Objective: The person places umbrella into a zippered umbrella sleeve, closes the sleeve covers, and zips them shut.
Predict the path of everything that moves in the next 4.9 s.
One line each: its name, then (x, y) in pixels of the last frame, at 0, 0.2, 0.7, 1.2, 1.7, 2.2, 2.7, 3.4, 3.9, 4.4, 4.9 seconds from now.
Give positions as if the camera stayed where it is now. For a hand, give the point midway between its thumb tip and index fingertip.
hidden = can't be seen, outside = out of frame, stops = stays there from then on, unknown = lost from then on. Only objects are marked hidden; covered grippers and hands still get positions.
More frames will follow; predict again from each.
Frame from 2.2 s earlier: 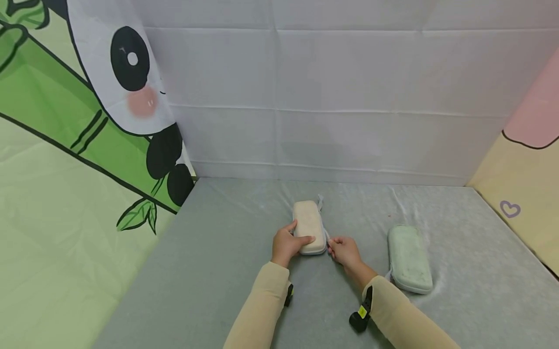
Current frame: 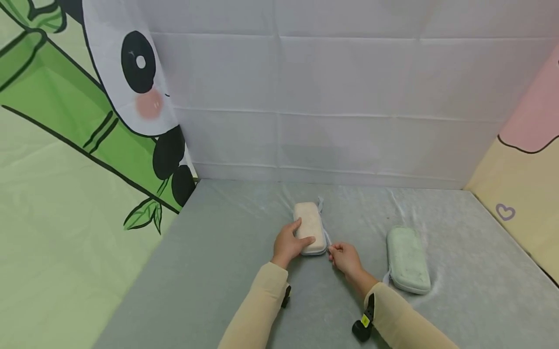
right hand: (321, 250) (321, 250) (320, 249) (321, 251) (323, 249) (323, 250) (321, 252) (318, 253) (315, 253) (313, 254) (310, 255)

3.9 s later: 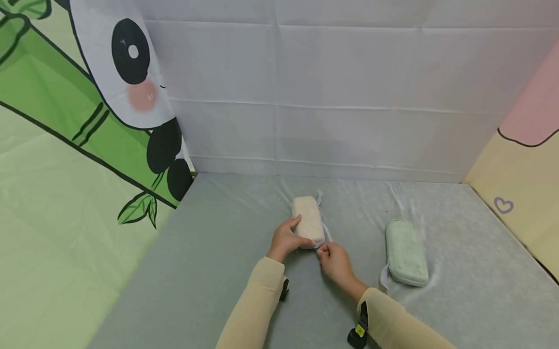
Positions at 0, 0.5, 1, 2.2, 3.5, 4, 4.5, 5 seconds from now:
right hand: (311, 252) (309, 253) (306, 253) (306, 225) stops

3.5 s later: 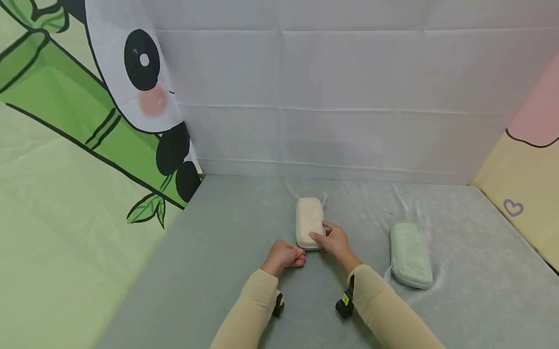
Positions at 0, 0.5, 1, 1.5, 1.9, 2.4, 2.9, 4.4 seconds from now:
left hand: (296, 253) (294, 252) (291, 251) (286, 246) (286, 242) (288, 241) (297, 241) (301, 240)
right hand: (308, 228) (309, 228) (308, 228) (308, 228) (308, 228) (310, 227) (318, 228) (326, 229)

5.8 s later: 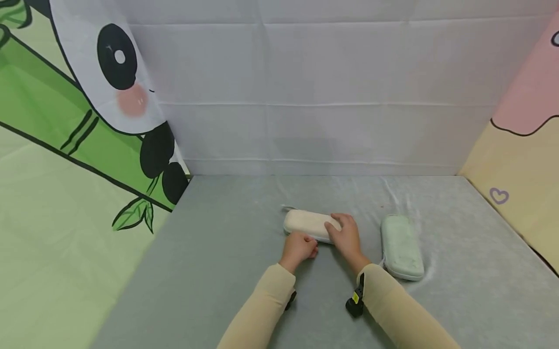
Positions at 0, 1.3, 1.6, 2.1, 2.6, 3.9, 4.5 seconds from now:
left hand: (308, 244) (307, 245) (303, 244) (301, 244) (294, 242) (284, 239) (284, 236)

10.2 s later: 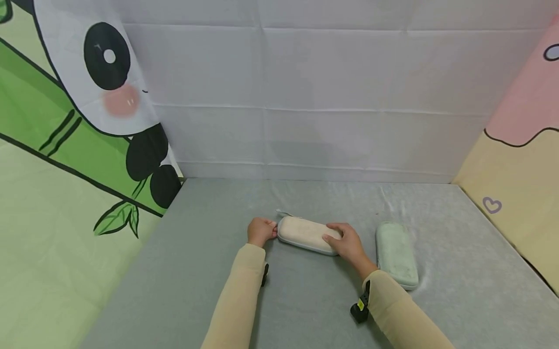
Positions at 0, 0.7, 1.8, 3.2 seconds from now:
right hand: (318, 230) (316, 233) (312, 240) unknown

